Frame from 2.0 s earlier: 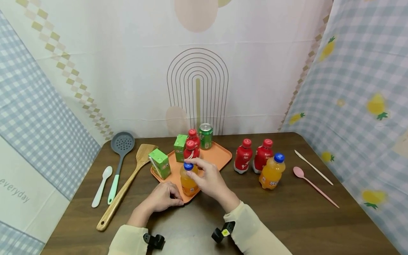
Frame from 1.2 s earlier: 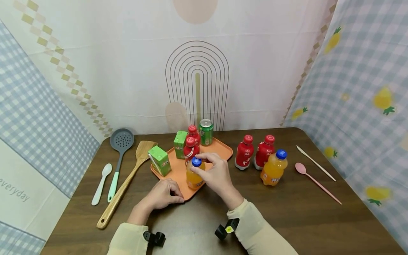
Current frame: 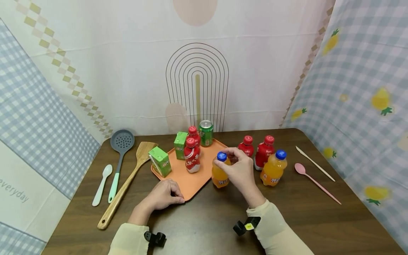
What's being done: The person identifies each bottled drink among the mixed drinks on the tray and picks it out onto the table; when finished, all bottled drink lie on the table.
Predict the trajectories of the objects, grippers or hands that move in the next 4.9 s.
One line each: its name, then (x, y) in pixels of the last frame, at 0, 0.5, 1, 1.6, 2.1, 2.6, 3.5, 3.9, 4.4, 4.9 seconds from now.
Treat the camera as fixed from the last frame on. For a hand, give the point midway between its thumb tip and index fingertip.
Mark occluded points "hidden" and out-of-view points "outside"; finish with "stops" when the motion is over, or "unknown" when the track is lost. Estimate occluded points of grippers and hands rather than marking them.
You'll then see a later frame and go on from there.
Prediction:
orange soda bottle with blue cap: (221, 171) (237, 170) (246, 170) (250, 170) stops
right hand: (220, 156) (237, 154) (247, 154) (252, 155) (252, 154) (252, 154) (266, 143) (252, 152) (252, 153) (244, 151)

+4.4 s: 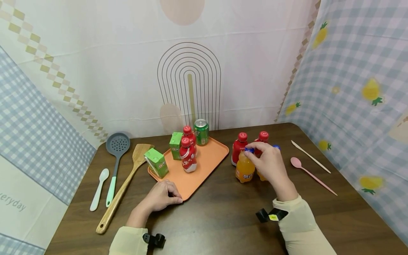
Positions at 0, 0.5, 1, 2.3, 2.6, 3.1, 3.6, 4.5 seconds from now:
right hand: (247, 150) (238, 148) (199, 148) (181, 145) (180, 147) stops

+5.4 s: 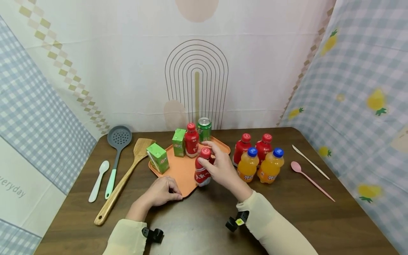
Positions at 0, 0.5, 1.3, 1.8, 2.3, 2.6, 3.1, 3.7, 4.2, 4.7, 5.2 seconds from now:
red bottle with white lettering: (203, 169) (218, 181) (251, 188) (263, 191) (279, 188) (281, 189) (282, 189) (281, 189) (284, 186) stops
right hand: (201, 151) (217, 165) (253, 171) (268, 173) (281, 172) (283, 174) (283, 174) (288, 175) (290, 172) stops

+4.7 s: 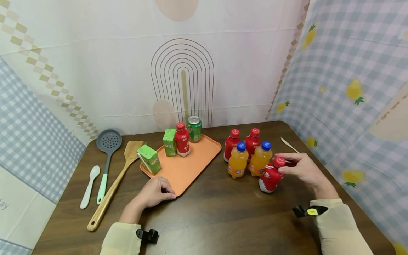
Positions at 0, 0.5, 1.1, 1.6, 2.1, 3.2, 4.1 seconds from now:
right hand: (278, 161) (277, 162) (276, 163) (276, 163) (277, 163) (283, 154) (228, 151)

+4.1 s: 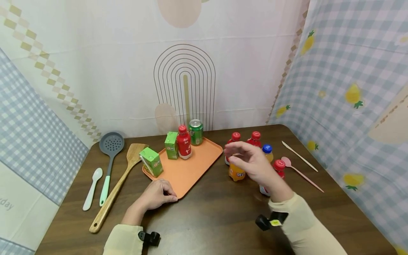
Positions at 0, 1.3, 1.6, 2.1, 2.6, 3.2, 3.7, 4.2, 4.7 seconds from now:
red bottle with white lettering: (184, 142) (184, 143) (185, 146) (185, 152) (185, 158) (185, 164) (186, 166) (186, 166) (190, 166)
right hand: (229, 153) (183, 128) (183, 131) (184, 137) (183, 143) (184, 148) (184, 150) (184, 152) (189, 153)

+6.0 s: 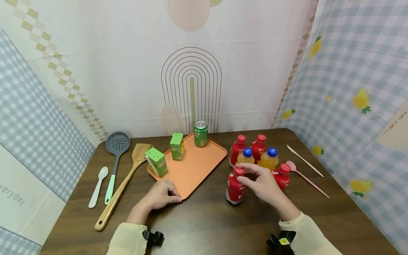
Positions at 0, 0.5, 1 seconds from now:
red bottle with white lettering: (236, 186) (247, 185) (249, 183)
right hand: (239, 172) (250, 171) (253, 170)

